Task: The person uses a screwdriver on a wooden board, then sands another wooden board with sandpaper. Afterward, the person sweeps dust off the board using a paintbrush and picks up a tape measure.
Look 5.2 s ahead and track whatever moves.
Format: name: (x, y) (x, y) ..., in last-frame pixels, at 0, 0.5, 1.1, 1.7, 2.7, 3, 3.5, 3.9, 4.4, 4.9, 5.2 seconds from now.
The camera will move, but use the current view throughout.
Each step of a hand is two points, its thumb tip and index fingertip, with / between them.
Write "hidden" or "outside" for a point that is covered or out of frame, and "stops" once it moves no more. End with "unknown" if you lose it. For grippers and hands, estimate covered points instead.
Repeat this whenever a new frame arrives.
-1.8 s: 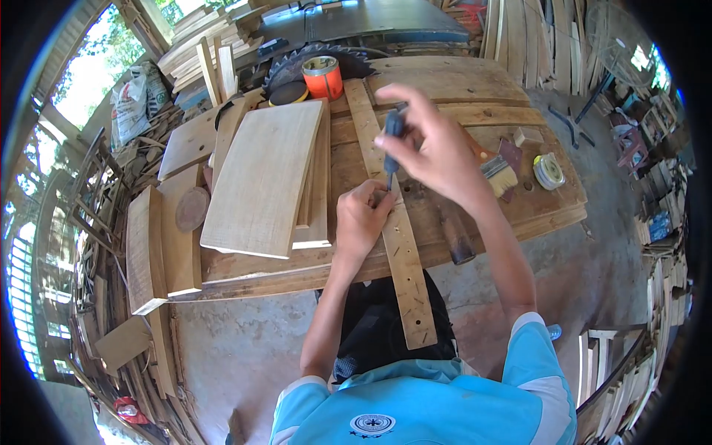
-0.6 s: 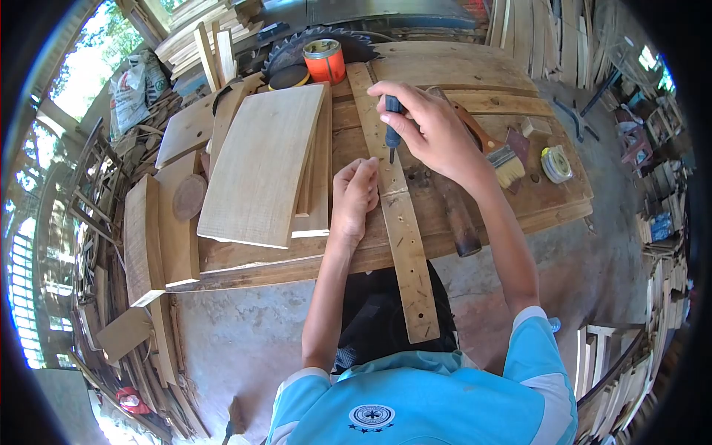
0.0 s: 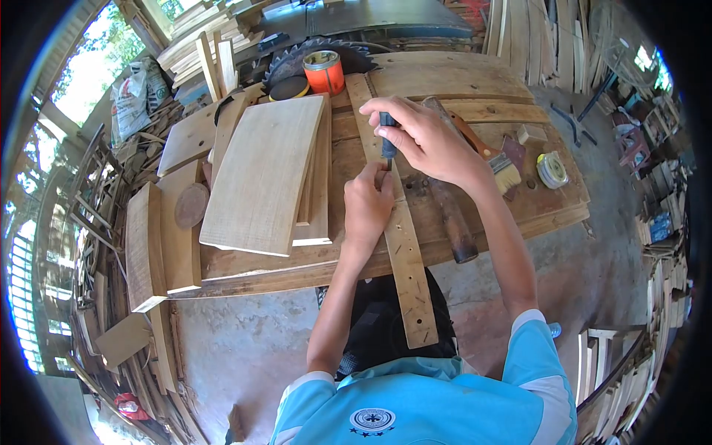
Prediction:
dark-handled screwdriver: (387, 139) (380, 134) (382, 125) (381, 130) (387, 120) (381, 122) (381, 126) (383, 127) (383, 123) (398, 141) (401, 144)
left hand: (388, 176)/(384, 170) (387, 157)/(385, 154) (391, 153)/(379, 148) (387, 145)/(380, 150) (392, 135)/(377, 139) (382, 134)/(370, 129) (379, 133)/(371, 137) (385, 136)/(374, 137) (391, 137)/(377, 131) (388, 147)/(388, 145) (390, 175)/(387, 166)
right hand: (383, 130)/(368, 108) (373, 140)/(368, 112) (370, 131)/(376, 107) (376, 125)/(368, 103) (363, 125)/(378, 103) (370, 117)/(381, 102) (376, 122)/(370, 98) (379, 119)/(372, 100) (373, 122)/(379, 106) (373, 119)/(372, 104) (385, 124)/(381, 88)

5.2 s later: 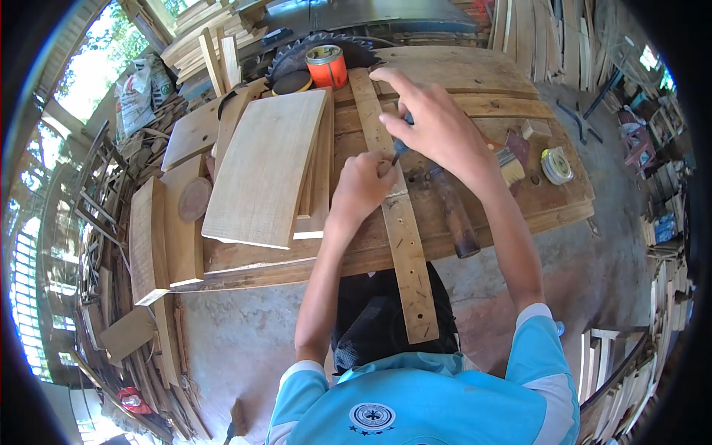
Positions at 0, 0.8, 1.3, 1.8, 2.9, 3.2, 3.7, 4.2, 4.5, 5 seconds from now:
dark-handled screwdriver: (403, 137) (496, 148) (490, 245) (483, 216) (502, 208) stops
long narrow wooden strip with holes: (396, 202) (396, 202) (396, 202) (396, 202) (488, 110) (487, 100) (487, 106) stops
wide pale wooden board: (265, 167) (265, 167) (265, 167) (265, 167) (269, 189) (271, 217) (371, 204) (404, 183) (412, 184) (420, 185)
metal file with wooden handle: (449, 200) (449, 200) (449, 200) (449, 200) (449, 200) (449, 200) (446, 159) (465, 169) stops
blue-handled chisel: (447, 139) (447, 139) (447, 139) (447, 139) (447, 139) (447, 139) (451, 139) (462, 137) stops
small metal screws: (390, 169) (362, 252) hidden hidden hidden hidden hidden hidden hidden hidden
left hand: (391, 168)/(389, 160) (369, 224)/(376, 245) (322, 45)/(328, 45) (330, 75)/(337, 61) (254, 219)/(232, 195) (224, 236)/(227, 220) (337, 207)/(334, 188) (384, 203)/(349, 194) (395, 198)/(350, 187) (405, 234)/(384, 189)
right hand: (386, 117)/(381, 80) (507, 130)/(527, 92) (506, 231)/(517, 207) (494, 230)/(503, 229) (510, 177)/(506, 140) (496, 153)/(497, 127) (465, 208)/(451, 180) (494, 153)/(488, 135) (509, 165)/(520, 142) (527, 142)/(520, 123)

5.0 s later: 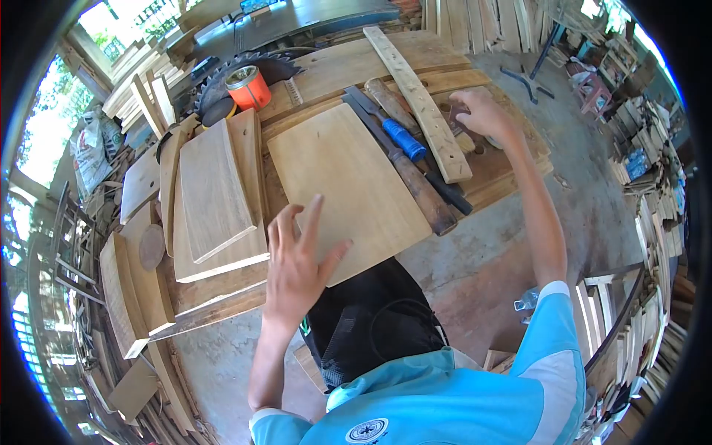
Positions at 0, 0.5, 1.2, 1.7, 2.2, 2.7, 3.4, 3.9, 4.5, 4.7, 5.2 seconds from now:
wide pale wooden board: (344, 187) (340, 188) (340, 189) (329, 191) (335, 191) (336, 194) (321, 196) (314, 186) (316, 189) (321, 195) (331, 193)
maroon sandpaper sheet: (458, 115) (462, 115) (458, 102) (346, 206) (291, 184) (276, 126) (239, 210) (240, 165) (255, 123) (256, 133) (293, 121)
left hand: (341, 239)/(309, 200) (361, 271)/(338, 222) (363, 268)/(323, 218) (358, 271)/(313, 240) (324, 261)/(316, 243) (325, 261)/(321, 245) (326, 269)/(322, 247) (332, 283)/(331, 269) (328, 272)/(323, 251) (331, 273)/(326, 263) (333, 269)/(332, 264)
right hand: (461, 113)/(451, 96) (459, 109)/(447, 93) (461, 103)/(463, 83) (363, 248)/(347, 210) (307, 211)/(294, 176) (301, 161)/(287, 137) (300, 224)/(277, 198) (276, 179)/(265, 150) (270, 135)/(268, 112) (272, 146)/(269, 121) (307, 154)/(296, 127)

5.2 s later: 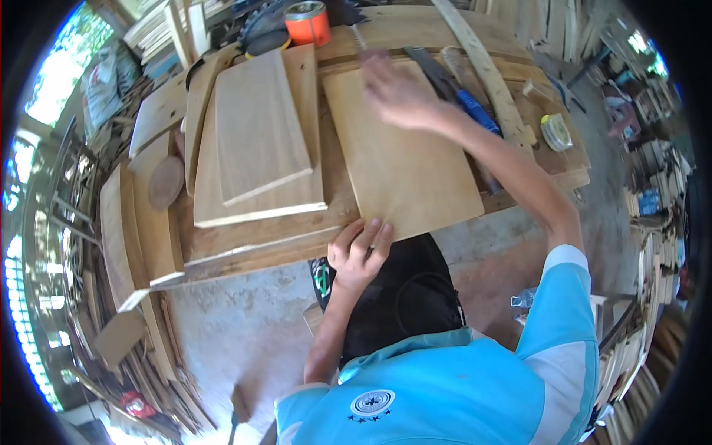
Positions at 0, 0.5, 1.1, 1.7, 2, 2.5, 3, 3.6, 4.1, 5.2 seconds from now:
maroon sandpaper sheet: (376, 65) (344, 134) (393, 71) (340, 89) (337, 105) (376, 99) (402, 202) (414, 222) (454, 200) (456, 200)
left hand: (384, 233)/(390, 227) (382, 233)/(390, 229) (381, 233)/(391, 228) (381, 233)/(390, 228) (384, 232)/(391, 226) (383, 234)/(393, 228) (386, 230)/(392, 226) (386, 236)/(391, 235) (385, 237)/(389, 236) (329, 313)/(336, 291)
right hand: (372, 104)/(363, 73) (353, 172)/(337, 134) (376, 114)/(375, 78) (344, 134)/(340, 98) (332, 143)/(328, 105) (374, 150)/(365, 108) (407, 275)/(404, 221) (423, 288)/(408, 247) (457, 253)/(453, 210) (452, 305)/(452, 281)

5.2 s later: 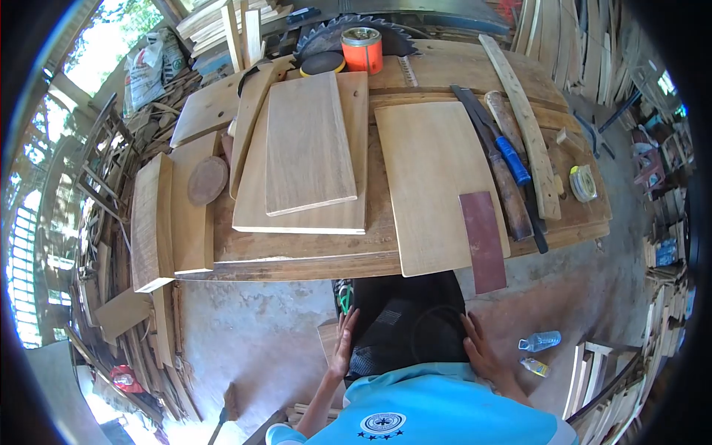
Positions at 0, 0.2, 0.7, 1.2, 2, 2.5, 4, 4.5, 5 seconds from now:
left hand: (346, 331)/(356, 311) (343, 333)/(351, 321) (289, 441)/(319, 338) unknown
right hand: (464, 340)/(467, 317) (456, 320)/(459, 304) (558, 395)/(537, 317) (668, 339)/(622, 195) (680, 279)/(632, 173) (680, 268)/(644, 190) (644, 217)/(616, 192) (617, 194)/(587, 186) (604, 213)/(578, 216)

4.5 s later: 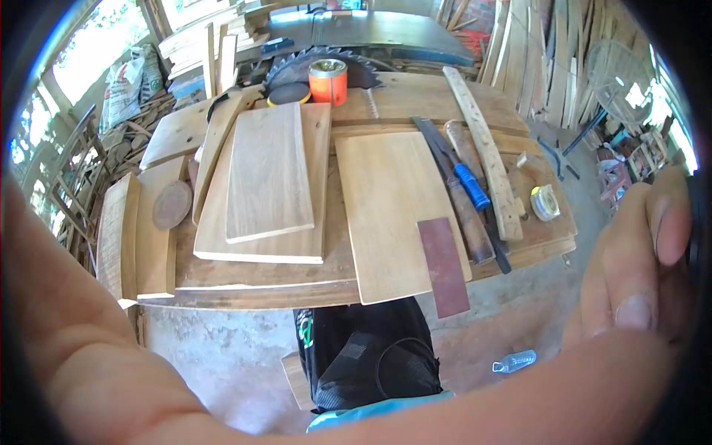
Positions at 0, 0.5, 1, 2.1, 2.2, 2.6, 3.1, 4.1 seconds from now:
wide pale wooden board: (399, 214) (399, 214) (399, 214) (416, 230) (425, 232) (436, 237) (423, 239) (405, 232)
maroon sandpaper sheet: (443, 267) (443, 267) (399, 282) (455, 271) (373, 292) (379, 286) (418, 232) (340, 208)
left hand: (207, 278)/(95, 161) (262, 320)/(130, 243) (342, 312)/(363, 315) (366, 291)/(371, 311) (361, 297)/(365, 313) (350, 298)/(355, 315) (349, 306)/(354, 323) (337, 312)/(348, 331)
right hand: (573, 199)/(542, 198) (560, 221)/(533, 229) (382, 359)/(403, 299) (417, 311)/(430, 287) (378, 328)/(376, 312) (382, 345)/(390, 312) (411, 285)/(421, 247) (348, 231)/(344, 210)

